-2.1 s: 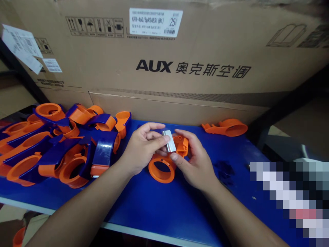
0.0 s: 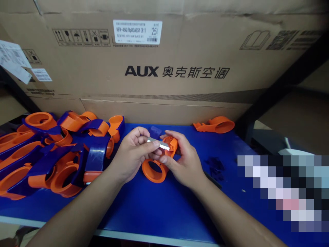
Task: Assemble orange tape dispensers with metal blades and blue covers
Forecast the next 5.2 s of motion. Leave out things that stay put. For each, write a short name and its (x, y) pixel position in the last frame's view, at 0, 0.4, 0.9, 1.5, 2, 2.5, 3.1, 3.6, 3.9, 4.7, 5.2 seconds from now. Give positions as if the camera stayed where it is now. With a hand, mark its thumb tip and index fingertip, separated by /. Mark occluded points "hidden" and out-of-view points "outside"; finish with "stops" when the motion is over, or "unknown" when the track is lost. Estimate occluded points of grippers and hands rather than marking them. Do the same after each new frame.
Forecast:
orange tape dispenser frame: (160, 158) (161, 156) (170, 146) (169, 147) (167, 147) (168, 146) stops
serrated metal blade: (159, 144) (159, 145) (163, 155) (161, 163) stops
left hand: (160, 140)/(149, 135) (160, 143)/(150, 136) (164, 145)/(167, 139) (167, 154)/(163, 150) (167, 157)/(163, 153) (165, 156)/(162, 152) (166, 157)/(162, 153) (166, 157)/(162, 153) (168, 156)/(162, 148) (166, 155)/(161, 142) (166, 154)/(165, 143)
right hand: (157, 158)/(164, 130) (157, 157)/(166, 130) (156, 154)/(167, 129) (156, 156)/(169, 126) (157, 155)/(165, 128) (158, 154)/(165, 129) (158, 153)/(165, 129) (159, 153)/(165, 129) (160, 152)/(166, 128) stops

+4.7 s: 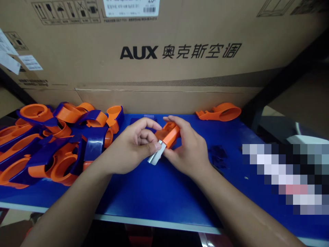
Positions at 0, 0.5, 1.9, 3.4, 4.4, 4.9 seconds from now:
orange tape dispenser frame: (168, 135) (170, 134) (181, 127) (180, 127) (180, 127) (175, 131)
serrated metal blade: (157, 153) (159, 152) (172, 141) (172, 135) stops
left hand: (166, 144)/(160, 130) (166, 142)/(165, 132) (171, 144)/(166, 132) (168, 137)/(168, 140) stops
right hand: (162, 141)/(167, 116) (163, 141)/(168, 117) (169, 128)/(190, 110) (170, 128)/(189, 110) (168, 129)/(189, 110) (166, 133)/(182, 115)

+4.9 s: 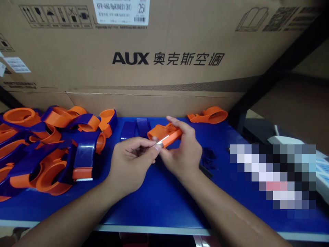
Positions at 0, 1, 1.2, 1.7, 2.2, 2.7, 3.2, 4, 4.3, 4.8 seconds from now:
orange tape dispenser frame: (166, 134) (156, 149) (157, 152) (164, 139) (181, 122) (164, 135) (147, 157) (152, 140) (150, 144) (151, 143)
black roller: hidden (200, 170) (200, 170) (180, 156) (164, 145) (151, 135) (144, 132) (152, 143) (151, 142) (156, 139)
left hand: (158, 144)/(160, 146) (169, 165)/(164, 139) (171, 171)/(165, 143) (174, 165)/(172, 141) (194, 184)/(191, 181) (150, 142)/(153, 127) (143, 137)/(143, 124) (153, 147)/(153, 134) (154, 145)/(149, 142) (154, 147)/(155, 138)
right hand: (158, 137)/(171, 120) (144, 159)/(152, 133) (141, 165)/(151, 135) (158, 143)/(167, 118) (186, 116)/(195, 103) (168, 133)/(169, 111) (163, 145)/(150, 128) (153, 163)/(156, 126) (147, 173)/(152, 129) (152, 167)/(154, 128)

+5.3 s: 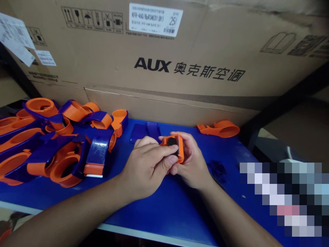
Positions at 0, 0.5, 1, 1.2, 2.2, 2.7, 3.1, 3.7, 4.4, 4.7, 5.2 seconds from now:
orange tape dispenser frame: (170, 148) (170, 148) (170, 148) (170, 149) (169, 148) (168, 148) (170, 148) (172, 148) (173, 149) (172, 150) (169, 159)
right hand: (170, 173)/(172, 134) (170, 176)/(170, 135) (169, 177)/(171, 135) (171, 177)/(171, 135) (170, 179)/(171, 135) (169, 176)/(171, 134) (169, 177)/(172, 135) (171, 179)/(174, 134) (175, 183)/(174, 135) (174, 184)/(172, 135) (170, 172)/(170, 136)

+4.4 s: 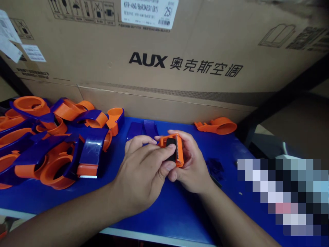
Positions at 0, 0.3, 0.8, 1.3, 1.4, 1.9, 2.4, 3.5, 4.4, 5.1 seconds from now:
orange tape dispenser frame: (169, 148) (167, 149) (165, 159) (176, 185) (193, 217) (208, 214) (191, 205) hidden (165, 154) (157, 155)
serrated metal blade: (177, 150) (176, 150) hidden hidden hidden (192, 165) (182, 161) hidden hidden hidden
black roller: (171, 149) (170, 149) (168, 147) (181, 153) (186, 172) (190, 174) (180, 169) hidden (173, 135) (170, 139)
left hand: (170, 162)/(175, 149) (171, 162)/(173, 149) (171, 155)/(170, 145) (152, 127)/(156, 125) (171, 139)/(176, 134) (216, 167)/(224, 168) (201, 133)/(203, 136) (163, 153)/(159, 150) (157, 148)/(161, 134) (160, 153)/(161, 141)
right hand: (170, 184)/(170, 133) (169, 184)/(167, 134) (165, 172)/(165, 135) (187, 162)/(169, 143) (202, 187)/(170, 159) (207, 190)/(174, 160) (197, 176)/(166, 158) unknown

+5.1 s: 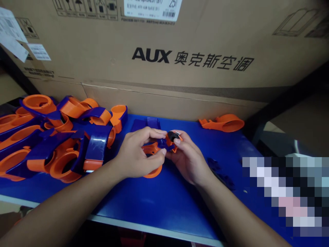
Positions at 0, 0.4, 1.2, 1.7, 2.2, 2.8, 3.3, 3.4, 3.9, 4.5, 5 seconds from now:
orange tape dispenser frame: (160, 152) (164, 150) (156, 155) (155, 156) (157, 156) (157, 159) (155, 167) (157, 168) (157, 167) (157, 165) (162, 154)
small blue side cover: (164, 144) (164, 144) (162, 140) (165, 143) (165, 142) (166, 145) (164, 143) (162, 143) (163, 144) (169, 142) (175, 142)
left hand: (163, 150)/(164, 139) (162, 149)/(164, 136) (162, 143)/(166, 130) (165, 141)/(158, 136) (166, 142)/(160, 139) (167, 145)/(158, 142) (164, 146)/(156, 146) (164, 146)/(155, 145) (168, 146)/(166, 141) (170, 148)/(168, 135) (171, 156)/(166, 136)
right hand: (173, 138)/(172, 135) (177, 136)/(176, 132) (172, 140)/(169, 135) (172, 143)/(167, 135) (172, 144)/(168, 132) (170, 145)/(166, 131) (166, 143)/(161, 138) (165, 142)/(160, 139) (168, 139)/(161, 136) (171, 141)/(163, 134) (178, 134)/(169, 134)

